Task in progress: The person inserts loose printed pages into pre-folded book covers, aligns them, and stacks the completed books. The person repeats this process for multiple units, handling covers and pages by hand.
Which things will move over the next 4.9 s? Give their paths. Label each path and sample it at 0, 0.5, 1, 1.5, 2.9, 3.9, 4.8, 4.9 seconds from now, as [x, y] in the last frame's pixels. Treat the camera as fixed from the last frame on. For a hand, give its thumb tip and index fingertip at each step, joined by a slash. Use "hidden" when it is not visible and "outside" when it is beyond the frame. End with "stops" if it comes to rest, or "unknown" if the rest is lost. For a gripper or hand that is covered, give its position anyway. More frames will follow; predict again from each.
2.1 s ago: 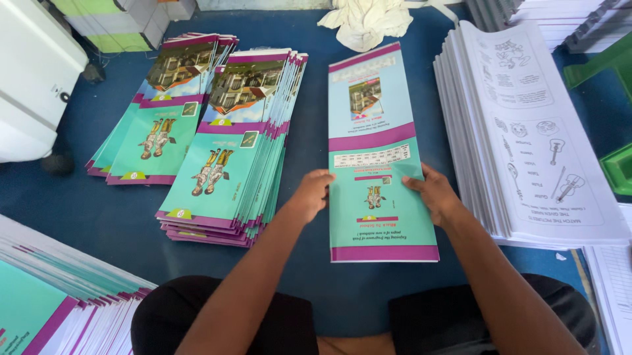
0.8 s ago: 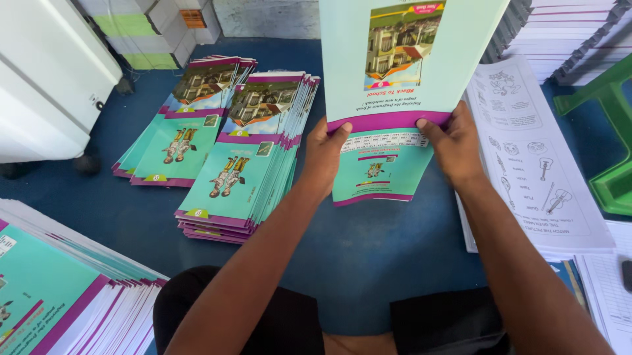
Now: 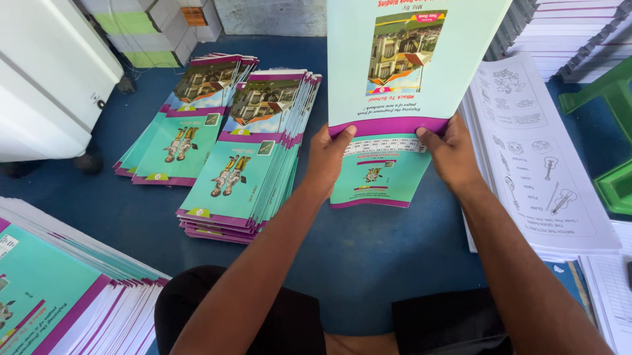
teal and purple book with pages: [386, 124] [385, 123] [349, 93] [265, 98] outside outside outside outside
left hand: [352, 127]/[355, 122] [353, 126]/[357, 122] [308, 94]/[311, 89] [218, 93]/[216, 84] outside outside outside outside
right hand: [419, 130]/[426, 110] [415, 130]/[424, 111] [394, 163]/[391, 145] [336, 184]/[329, 160] [38, 269]/[26, 254] [30, 287]/[40, 267] [41, 288]/[49, 261] [39, 288]/[50, 260]

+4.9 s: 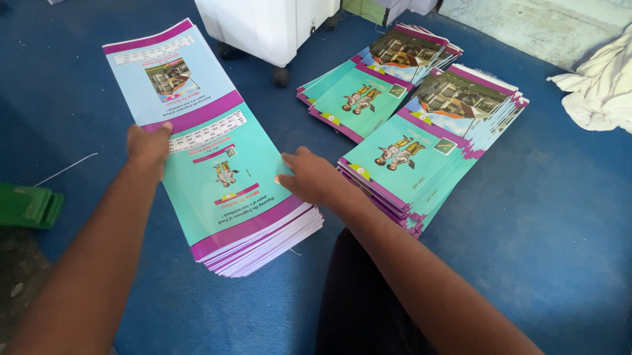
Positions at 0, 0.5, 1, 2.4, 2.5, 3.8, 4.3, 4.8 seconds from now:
teal and purple book with pages: [199, 120] [205, 119] [320, 179] stops
teal and purple folded book cover: [432, 131] [432, 131] [432, 131] [444, 134] [444, 134] [512, 149] [605, 169] outside
left hand: [169, 125]/[155, 125] [176, 128]/[125, 121] [303, 90]/[294, 65] [439, 204]/[422, 169] [439, 205]/[423, 170] [489, 198]/[492, 177] [552, 204]/[558, 182] [586, 221]/[601, 196]
right hand: [279, 178]/[285, 159] [285, 176]/[290, 166] [378, 163]/[381, 152] [573, 303]/[575, 288] [573, 301]/[576, 287] [571, 308]/[575, 293] [575, 307]/[578, 293] [603, 298]/[576, 293]

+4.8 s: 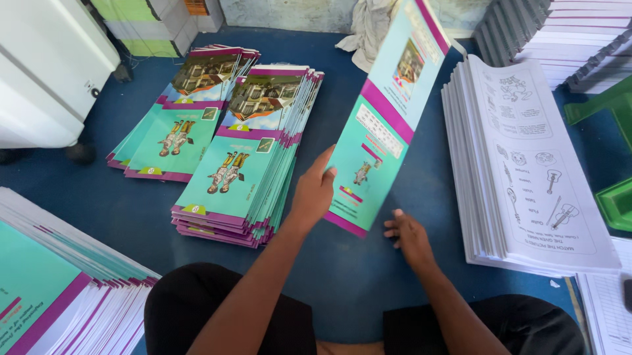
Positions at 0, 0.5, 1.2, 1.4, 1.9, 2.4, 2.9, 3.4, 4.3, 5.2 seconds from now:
teal and purple folded book cover: [386, 114] [369, 161] [390, 165] [390, 166] [391, 155] [385, 157] [381, 163] [351, 169] stops
left hand: [333, 170]/[334, 145] [333, 202]/[330, 189] [370, 246]/[357, 214] [368, 250]/[357, 219] [378, 235]/[374, 222] [383, 198]/[373, 200] [356, 192]/[354, 166] [310, 186]/[317, 163] [292, 188]/[294, 170] [299, 187]/[303, 168]
right hand: [399, 212]/[390, 216] [395, 222]/[395, 214] [420, 220]/[440, 208] [424, 223]/[434, 213] [428, 203]/[419, 192] [381, 220]/[379, 199] [374, 231]/[379, 210] [374, 240]/[379, 217] [379, 236]/[383, 216] [484, 188]/[502, 174]

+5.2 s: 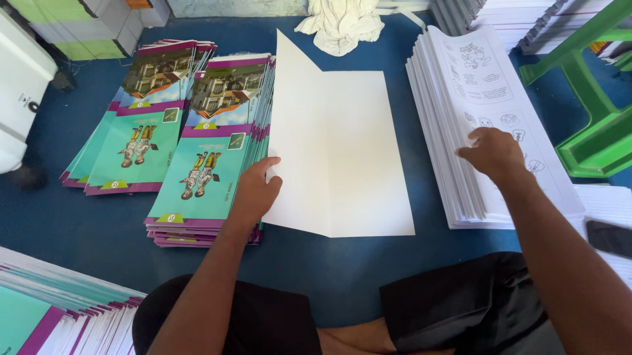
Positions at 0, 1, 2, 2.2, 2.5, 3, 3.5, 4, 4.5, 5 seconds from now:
bunch of white printed pages: [496, 114] [492, 121] [476, 121] [469, 120] [464, 119] [469, 118] [464, 112] [440, 125] stops
right hand: [457, 154]/[472, 138] [460, 153]/[466, 150] [477, 161]/[511, 170] [472, 160]/[511, 169] [471, 162]/[508, 167] [492, 152]/[501, 159] [494, 140]/[496, 134] [465, 146]/[467, 141] [467, 148]/[483, 137] [464, 145]/[475, 137]

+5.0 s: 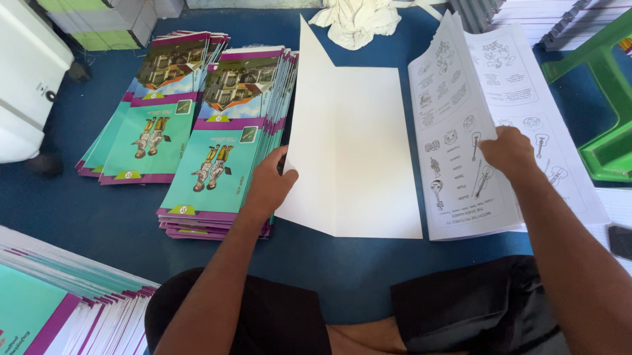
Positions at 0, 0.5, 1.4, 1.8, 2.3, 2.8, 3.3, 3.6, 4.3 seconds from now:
teal and purple folded book cover: [337, 149] [333, 149] [323, 142] [335, 140] [366, 126] [370, 130] stops
bunch of white printed pages: [456, 126] [436, 120] [372, 134] [373, 135] [421, 209] hidden hidden hidden hidden
left hand: [294, 172]/[291, 147] [297, 168]/[295, 151] [318, 164]/[318, 156] [333, 177]/[335, 177] [349, 200]/[347, 190] [348, 203]/[343, 190] [337, 200]/[332, 183] [338, 204]/[331, 185] [337, 195]/[330, 187]
right hand: [479, 143]/[491, 136] [465, 129]/[463, 123] [400, 152]/[397, 144] [401, 154]/[398, 145] [399, 162]/[400, 152] [396, 162]/[400, 150] [395, 175]/[394, 182] [399, 171]/[397, 172] [398, 167]/[395, 171]

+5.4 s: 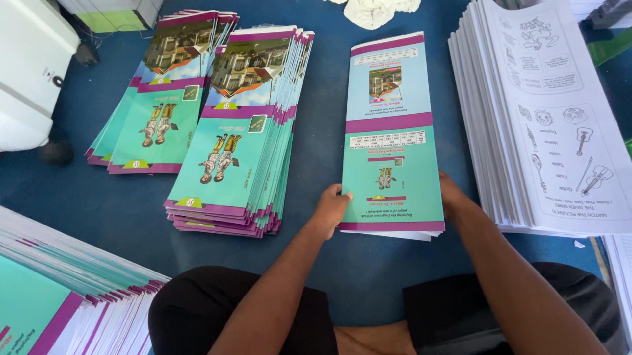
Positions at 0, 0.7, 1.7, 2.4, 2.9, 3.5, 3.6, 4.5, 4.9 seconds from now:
teal and purple folded book cover: [389, 126] [385, 126] [387, 142] [397, 112] [398, 98] [418, 85] [415, 81] [413, 92] [403, 94]
left hand: [350, 193]/[348, 189] [349, 193]/[350, 189] [348, 205]/[351, 204] [355, 154]/[360, 150] [352, 91]/[350, 83] [366, 81]/[363, 68] [366, 77]/[363, 64] [373, 97]/[370, 83] [366, 98]/[355, 74]
right hand: [415, 172]/[413, 171] [409, 170]/[407, 170] [408, 160]/[404, 166] [423, 142]/[421, 132] [430, 135]/[426, 124] [447, 81]/[471, 50] [449, 80]/[476, 51] [440, 95]/[456, 68] [434, 99]/[449, 71]

